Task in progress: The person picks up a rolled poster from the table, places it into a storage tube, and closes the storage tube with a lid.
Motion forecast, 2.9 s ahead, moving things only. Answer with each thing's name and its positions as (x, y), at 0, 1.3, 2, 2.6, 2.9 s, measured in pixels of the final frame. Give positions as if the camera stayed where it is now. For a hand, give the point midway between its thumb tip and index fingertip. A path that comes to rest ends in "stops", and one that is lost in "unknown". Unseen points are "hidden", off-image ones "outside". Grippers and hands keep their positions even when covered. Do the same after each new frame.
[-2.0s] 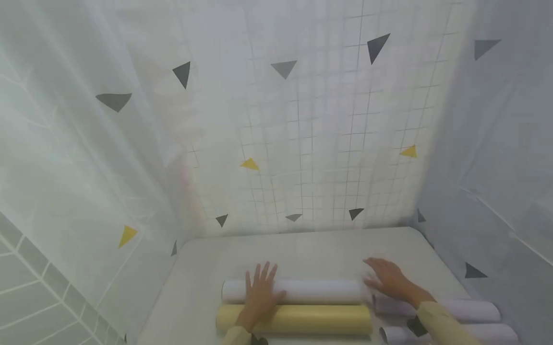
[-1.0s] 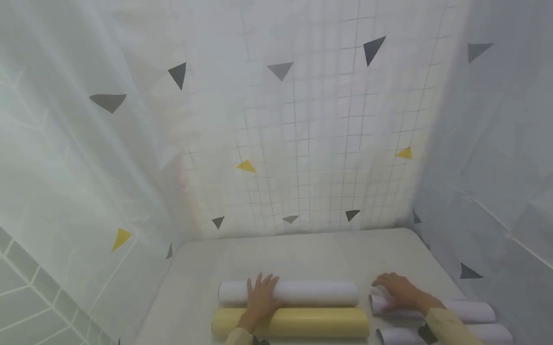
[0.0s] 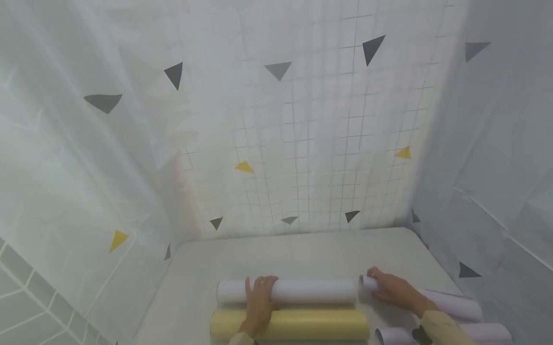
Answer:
rolled white poster: (421, 298) (407, 294) (398, 291) (387, 286) (376, 284)
right hand: (376, 286) (360, 283) (372, 287) (386, 288) (377, 288)

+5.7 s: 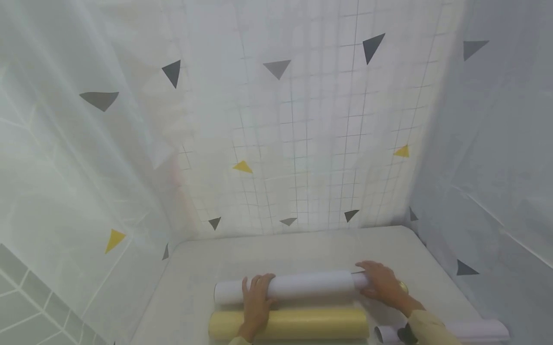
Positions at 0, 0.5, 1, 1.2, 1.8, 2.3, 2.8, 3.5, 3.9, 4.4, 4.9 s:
round gold lid: (401, 287) (401, 287) (401, 287) (401, 287) (401, 287) (401, 287) (401, 287) hidden hidden (386, 286) (382, 286)
right hand: (364, 278) (377, 269) (365, 273) (362, 273) (356, 275) (354, 280) (360, 276) (391, 280) (394, 287) (393, 283) (389, 288)

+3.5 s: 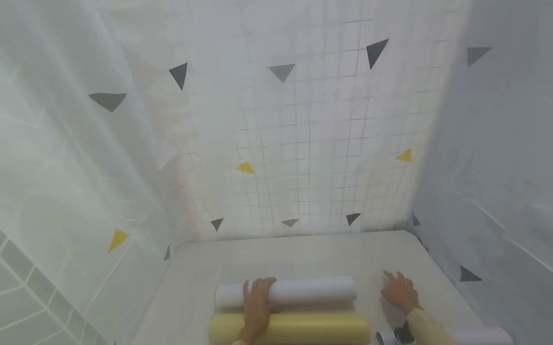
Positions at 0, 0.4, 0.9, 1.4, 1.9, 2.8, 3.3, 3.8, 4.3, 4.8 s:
round gold lid: hidden hidden (387, 289) (384, 289) (381, 286) (356, 282) hidden hidden hidden hidden
right hand: (393, 283) (395, 291) (395, 286) (391, 292) (388, 283) (361, 275) (358, 270) (348, 273) stops

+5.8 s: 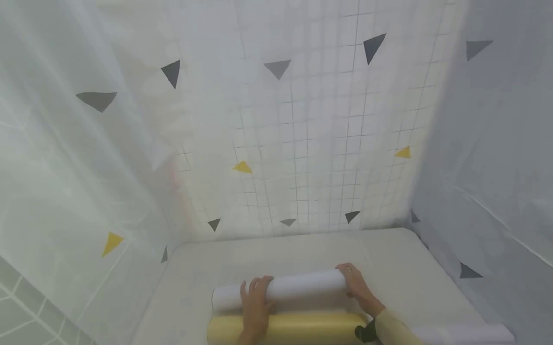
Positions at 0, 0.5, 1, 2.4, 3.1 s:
left hand: (280, 291) (281, 292) (281, 292) (284, 293) (291, 304)

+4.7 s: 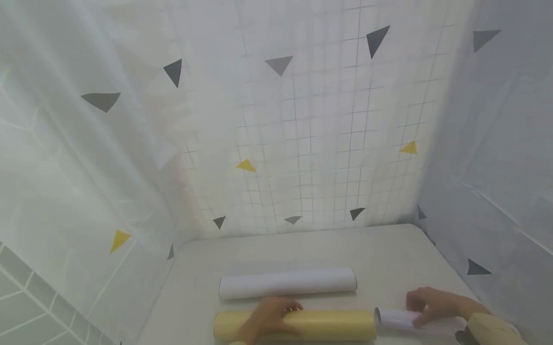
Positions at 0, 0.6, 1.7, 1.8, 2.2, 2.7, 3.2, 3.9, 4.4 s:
rolled white poster: (445, 325) (437, 314) (440, 312) (439, 312) (433, 310) (426, 302) (426, 303) stops
right hand: (418, 317) (400, 303) (394, 303) (393, 304) (388, 303) (388, 301) (387, 305) (373, 297) (372, 302)

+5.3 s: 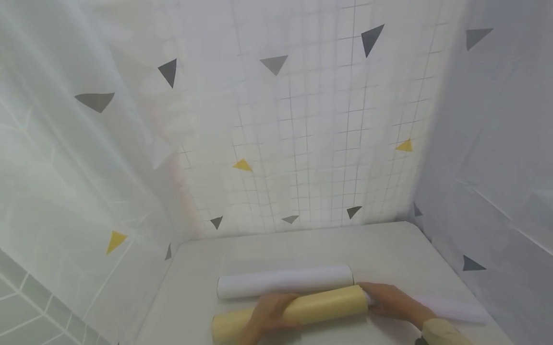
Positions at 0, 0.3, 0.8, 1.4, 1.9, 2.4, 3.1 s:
rolled white poster: (422, 306) (419, 305) (417, 307) (402, 304) (391, 303) (389, 305) (385, 305)
right hand: (367, 299) (364, 299) (381, 305) (379, 306) (373, 307) (396, 311) (392, 310)

